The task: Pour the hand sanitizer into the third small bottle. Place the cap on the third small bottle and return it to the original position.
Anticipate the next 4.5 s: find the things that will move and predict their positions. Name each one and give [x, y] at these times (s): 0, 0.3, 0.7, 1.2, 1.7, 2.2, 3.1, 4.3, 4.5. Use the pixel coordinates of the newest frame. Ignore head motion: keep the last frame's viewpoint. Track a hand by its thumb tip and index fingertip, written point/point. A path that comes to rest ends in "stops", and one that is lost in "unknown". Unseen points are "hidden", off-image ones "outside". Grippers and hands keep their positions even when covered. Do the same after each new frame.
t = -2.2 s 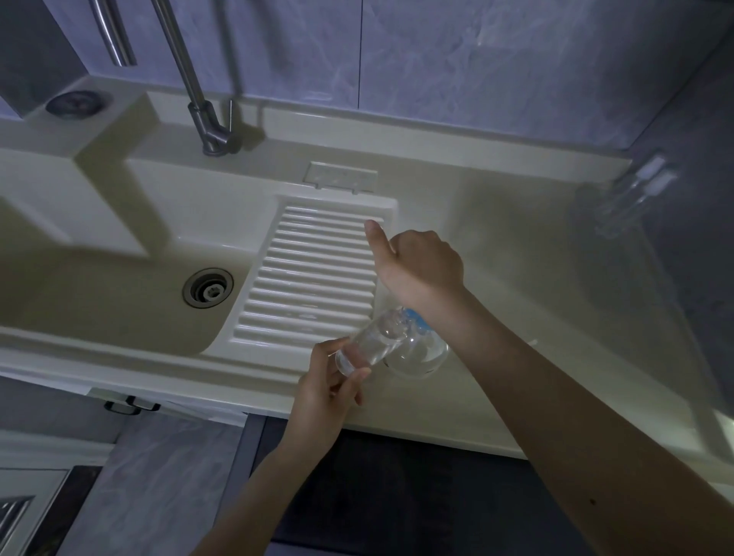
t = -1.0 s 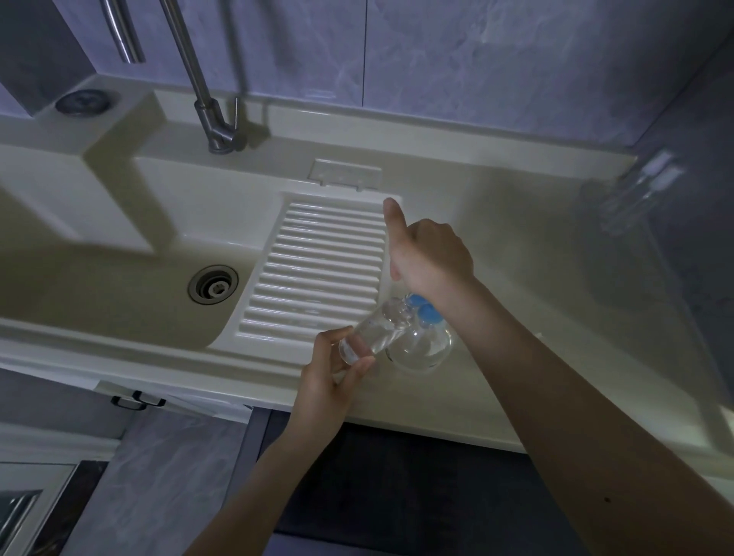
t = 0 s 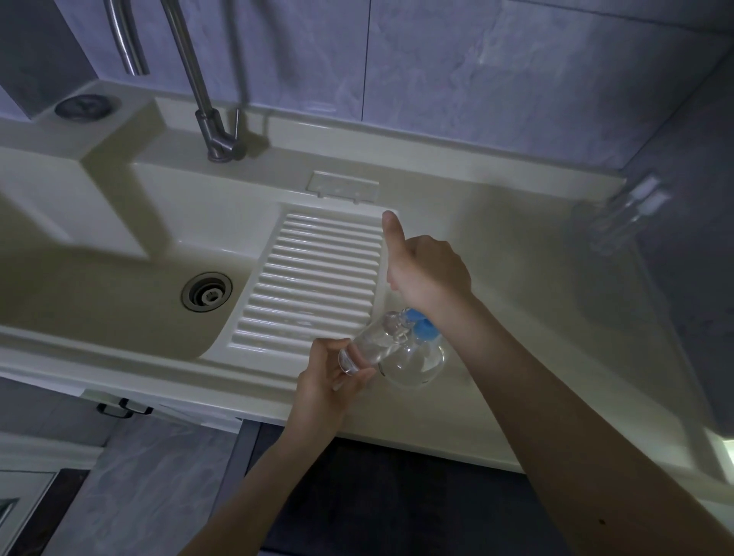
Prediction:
small clear plastic bottle: [373, 343] [372, 344] [369, 346] [372, 342] [373, 346] [360, 337] [362, 354] [313, 480] [331, 488]
white spray cap with tube: hidden hidden hidden hidden hidden [502, 392] [530, 380] hidden hidden
left hand: [369, 373]/[354, 355] [369, 370]/[352, 352] [366, 372]/[349, 353] [369, 370]/[352, 353] [373, 373]/[355, 359] [361, 370]/[343, 356] [362, 400]/[345, 384] [303, 538]/[281, 511] [323, 545]/[300, 518]
right hand: [386, 213]/[393, 280] [380, 222]/[403, 282] [383, 220]/[393, 286] [382, 219]/[398, 284] [399, 202]/[396, 265] [557, 234]/[519, 250] [499, 368]/[513, 381] outside [719, 550]/outside

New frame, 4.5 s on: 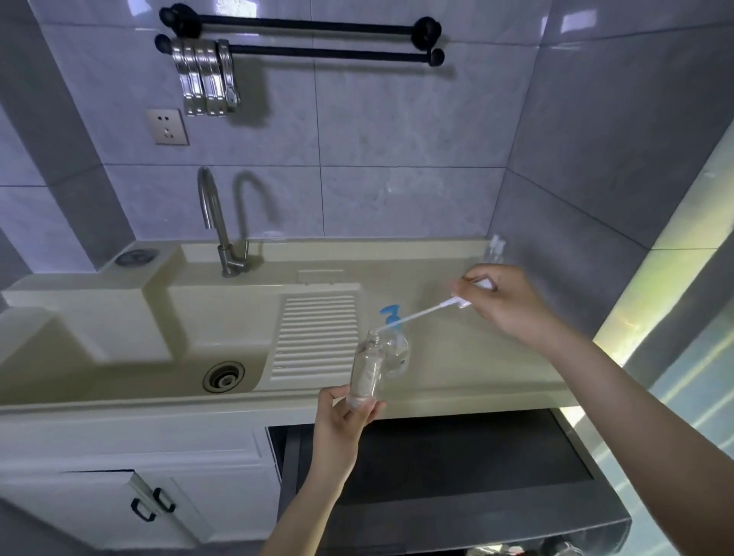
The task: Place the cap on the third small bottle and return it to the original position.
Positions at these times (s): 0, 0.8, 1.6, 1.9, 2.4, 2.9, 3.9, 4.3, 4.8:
small clear plastic bottle: [367, 373] [420, 366] [430, 382] [430, 387] [434, 385] [440, 358] [534, 340] [561, 375] [509, 360]
white spray cap with tube: [471, 293] [449, 320] [450, 336] [450, 349] [459, 342] [473, 308] [591, 293] [599, 305] [542, 319]
left hand: [370, 399]/[356, 393] [421, 395]/[406, 384] [430, 411]/[412, 402] [433, 415]/[414, 409] [435, 410]/[420, 402] [439, 385]/[432, 385] [543, 359]/[524, 355] [613, 398]/[584, 395] [527, 368]/[521, 376]
right hand: [450, 281]/[460, 304] [443, 334]/[432, 325] [435, 346]/[456, 343] [430, 344]/[443, 345] [432, 327]/[454, 342] [450, 308]/[467, 318] [551, 288]/[588, 298] [561, 308]/[586, 316] [506, 320]/[537, 328]

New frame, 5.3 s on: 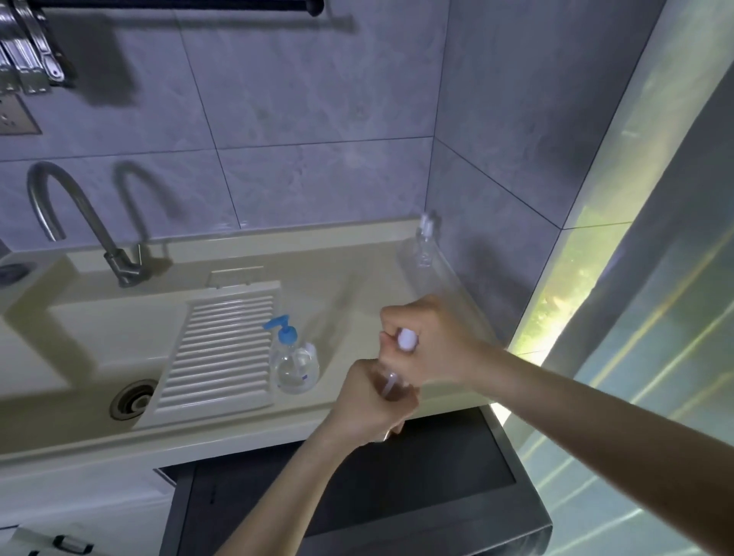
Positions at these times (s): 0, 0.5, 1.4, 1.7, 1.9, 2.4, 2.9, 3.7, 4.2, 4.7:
small clear plastic bottle: [395, 384] [384, 305] [438, 253] [430, 250] [430, 254] [431, 256] [431, 256] [431, 256] [431, 256] hidden
clear sanitizer bottle with blue pump: [295, 362] [295, 362] [295, 362] [295, 362] [295, 362] [295, 362] [295, 362] [298, 360] [239, 390] [95, 419]
white spray cap with tube: [406, 342] [391, 271] [440, 231] [434, 229] [435, 231] [436, 235] [436, 235] [436, 235] [436, 235] hidden
left hand: [407, 391]/[393, 406] [409, 312]/[398, 295] [396, 269]/[402, 265] [398, 269]/[406, 266] [399, 271]/[402, 271] [386, 261]/[390, 253] [242, 279]/[249, 253] [253, 356]/[269, 345] [176, 400]/[210, 381] outside/[35, 426]
right hand: [386, 339]/[406, 347] [373, 280]/[393, 285] [429, 225]/[436, 242] [430, 225]/[436, 239] [426, 229]/[437, 240] [440, 235]/[445, 247] [349, 281]/[356, 298] [284, 378]/[294, 345] [228, 421]/[240, 373] [47, 456]/[78, 411]

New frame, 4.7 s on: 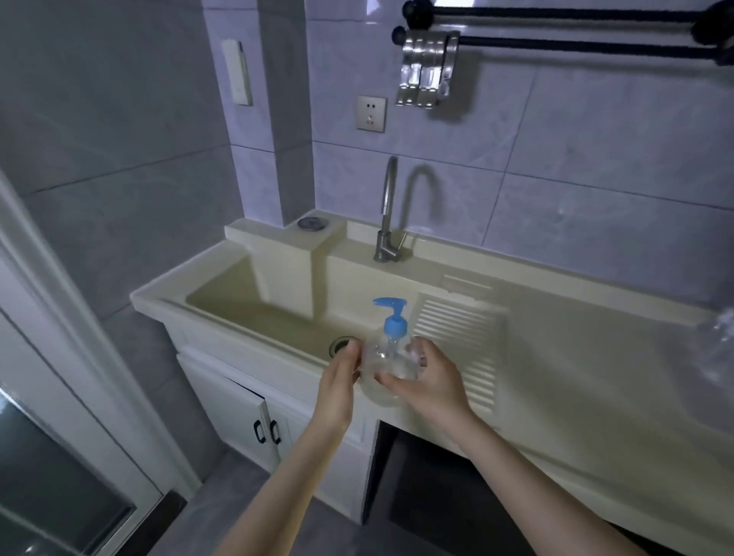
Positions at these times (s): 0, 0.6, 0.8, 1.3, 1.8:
clear sanitizer bottle with blue pump: [390, 362] [318, 275] [323, 259] [351, 238] [359, 243]
left hand: [359, 342]/[385, 352] [266, 239]/[290, 247] [283, 223]/[306, 238] [331, 210]/[336, 213] [342, 213]/[345, 225]
right hand: [378, 376]/[402, 354] [294, 275]/[313, 262] [299, 252]/[316, 247] [330, 232]/[353, 226] [342, 232]/[361, 225]

